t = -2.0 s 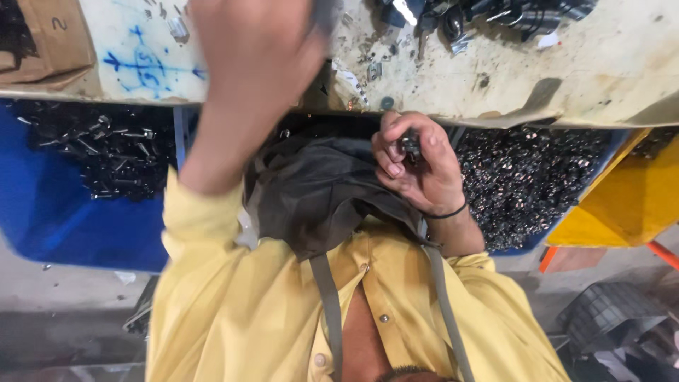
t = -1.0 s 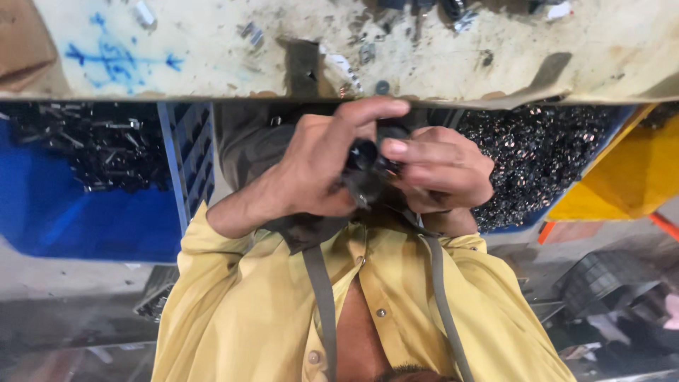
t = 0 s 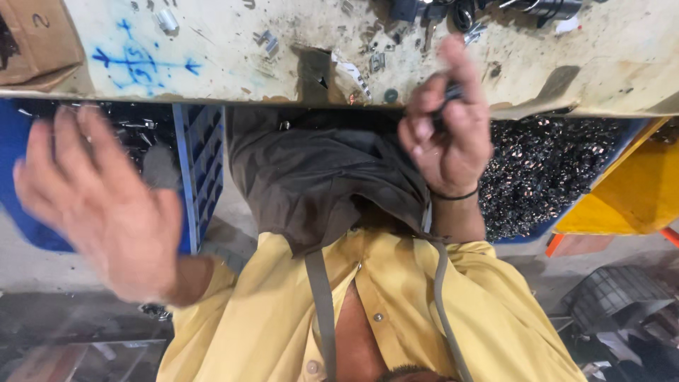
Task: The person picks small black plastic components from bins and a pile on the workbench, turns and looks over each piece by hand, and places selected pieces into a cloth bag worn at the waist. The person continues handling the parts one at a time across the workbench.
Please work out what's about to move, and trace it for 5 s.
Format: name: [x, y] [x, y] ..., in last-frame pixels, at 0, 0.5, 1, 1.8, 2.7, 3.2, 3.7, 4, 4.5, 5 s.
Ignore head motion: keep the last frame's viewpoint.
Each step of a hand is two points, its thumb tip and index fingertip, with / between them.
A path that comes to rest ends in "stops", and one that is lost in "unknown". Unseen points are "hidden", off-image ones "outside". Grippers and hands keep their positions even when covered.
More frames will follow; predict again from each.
handful of small round black switch inserts: [448, 101] [427, 149] [418, 145] [402, 139] [444, 143] [467, 145] [438, 145] [413, 176] [410, 148] [406, 122]
black cylindrical lock housing: hidden [323, 53] [296, 108] [321, 156] hidden hidden hidden hidden hidden hidden
black cylindrical lock housing: hidden hidden hidden hidden hidden hidden [286, 144] [360, 162] hidden hidden
left hand: [193, 171]/[128, 102] [307, 73]/[314, 34] [323, 120]/[321, 117] [349, 166]/[337, 107] [256, 187]/[258, 117] [382, 40]/outside [335, 143]/[323, 118] [381, 183]/[380, 142] [333, 209]/[383, 127] [224, 8]/outside
right hand: [466, 112]/[442, 67] [444, 156]/[438, 131] [402, 130]/[418, 108] [441, 135]/[403, 115] [386, 166]/[385, 145] [483, 157]/[470, 111] [457, 147]/[449, 131] [412, 181]/[421, 172] [365, 184]/[353, 181] [433, 131]/[401, 99]

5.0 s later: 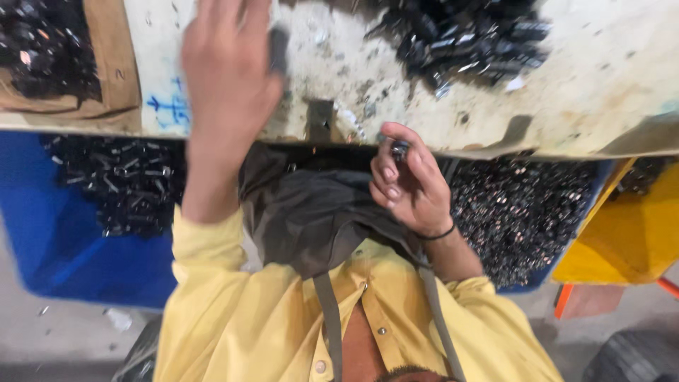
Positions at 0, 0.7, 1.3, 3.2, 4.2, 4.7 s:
handful of small round black switch inserts: [400, 150] [420, 144] [412, 182] hidden hidden hidden
handful of small round black switch inserts: hidden hidden hidden hidden [568, 201] [434, 160]
black cylindrical lock housing: hidden [342, 24] [328, 90] hidden hidden hidden
black cylindrical lock housing: hidden hidden hidden hidden [471, 96] [369, 138]
left hand: [258, 61]/[259, 1] [320, 61]/[324, 13] [370, 125]/[345, 82] [434, 69]/[467, 66] [496, 119]/[503, 79] [391, 154]/[387, 129]
right hand: [423, 156]/[395, 132] [433, 156]/[425, 137] [423, 188]/[432, 173] unknown

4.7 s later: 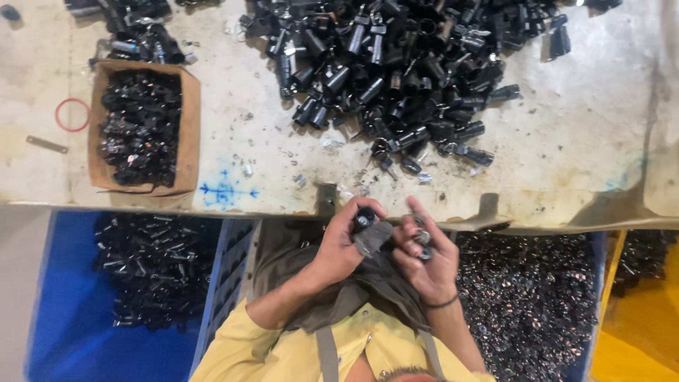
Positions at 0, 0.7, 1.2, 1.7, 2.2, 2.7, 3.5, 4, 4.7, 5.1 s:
handful of small round black switch inserts: [421, 239] [397, 222] [400, 228] [404, 234] [378, 242] [355, 265] [416, 223] [402, 252] hidden hidden
black cylindrical lock housing: [364, 220] [374, 234] [364, 258] hidden hidden hidden hidden hidden hidden hidden
black cylindrical lock housing: hidden hidden hidden [289, 228] [277, 202] [348, 266] hidden hidden hidden hidden
left hand: [383, 232]/[378, 213] [370, 242]/[377, 216] [368, 272]/[380, 213] [305, 225]/[287, 206] [287, 209]/[295, 197] [365, 283]/[363, 224] [238, 267]/[217, 225] [277, 165]/[273, 157] [360, 283]/[371, 219] [271, 270]/[268, 209]
right hand: [439, 218]/[419, 208] [410, 210]/[404, 211] [371, 263]/[376, 253] [416, 206]/[395, 214] [387, 232]/[369, 211] [362, 274]/[367, 263] [390, 242]/[380, 241] [416, 244]/[403, 239] [369, 269]/[364, 259] [390, 225]/[387, 204]

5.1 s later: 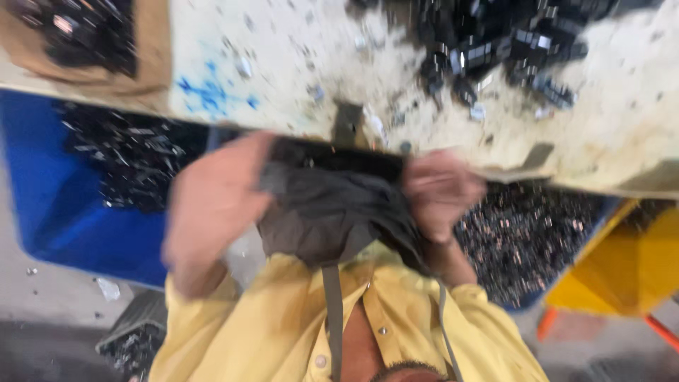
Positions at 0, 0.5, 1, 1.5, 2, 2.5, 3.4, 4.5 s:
handful of small round black switch inserts: hidden [438, 164] [446, 163] [438, 171] [463, 148] [486, 126] [438, 183] hidden
black cylindrical lock housing: hidden hidden [375, 114] [375, 148] hidden hidden hidden hidden
black cylindrical lock housing: hidden hidden outside outside outside outside [304, 167] [393, 187]
left hand: [274, 196]/[273, 121] outside [399, 114]/[393, 86] [391, 170]/[410, 106] [382, 203]/[439, 132] [202, 179]/[175, 121] [338, 154]/[335, 161] [389, 203]/[431, 137]
right hand: [428, 165]/[432, 138] [458, 169]/[437, 137] [470, 172]/[465, 153] [450, 186]/[458, 166] [400, 186]/[403, 177] [483, 141]/[480, 115] [461, 183]/[451, 169] [398, 187]/[406, 181]

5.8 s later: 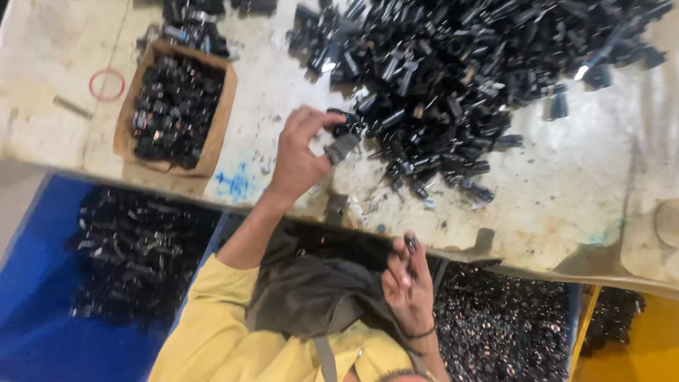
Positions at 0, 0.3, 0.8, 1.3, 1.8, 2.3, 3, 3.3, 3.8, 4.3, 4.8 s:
handful of small round black switch inserts: [411, 246] [413, 230] [404, 230] [395, 231] [386, 231] [396, 243] [397, 243] [413, 237] [390, 260] [387, 270] hidden
black cylindrical lock housing: [337, 125] [342, 166] [379, 255] hidden hidden hidden hidden hidden hidden hidden hidden
black lock housing with keys: hidden [334, 126] [334, 126] [334, 126] [334, 126] [326, 155] [323, 187] stops
black cylindrical lock housing: hidden hidden hidden hidden hidden hidden hidden [256, 160] [244, 163] [357, 264] hidden
left hand: [341, 146]/[339, 122] [361, 183]/[358, 157] [378, 273]/[405, 216] [352, 291]/[395, 223] [248, 226]/[237, 174] [327, 161]/[334, 139] [271, 169]/[266, 140] [255, 190]/[246, 156] [277, 173]/[260, 151] [372, 280]/[374, 254] [345, 313]/[384, 238]
right hand: [423, 246]/[408, 231] [424, 225]/[413, 210] [388, 260]/[391, 251] [372, 272]/[372, 265] [403, 234]/[390, 224] [406, 248]/[402, 233] [416, 245]/[403, 233] [427, 241]/[413, 233] [405, 258]/[393, 249] [391, 276]/[405, 264] [363, 289]/[359, 273]

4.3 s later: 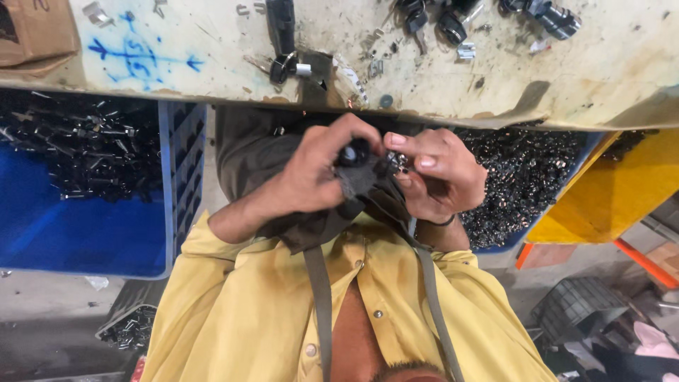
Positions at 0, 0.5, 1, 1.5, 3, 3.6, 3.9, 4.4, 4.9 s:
handful of small round black switch inserts: hidden hidden hidden hidden [407, 129] [430, 173] [433, 167] [401, 127] [381, 121]
black lock housing with keys: [281, 27] [281, 27] [281, 27] [292, 20] [325, 144] [363, 154] [389, 161] [45, 17] [346, 147]
left hand: [375, 175]/[376, 138] [342, 203]/[392, 112] [191, 164]/[167, 85] [254, 102]/outside [344, 143]/[337, 121] [370, 167]/[378, 116] [372, 161]/[391, 126] outside [360, 150]/[357, 119]
right hand: [401, 169]/[422, 155] [363, 181]/[356, 165] [545, 152]/[582, 159] [539, 138]/[560, 143] [430, 104]/[405, 92] [402, 165]/[412, 153] [402, 158]/[408, 145] [425, 87]/[389, 119] [411, 105]/[373, 90]

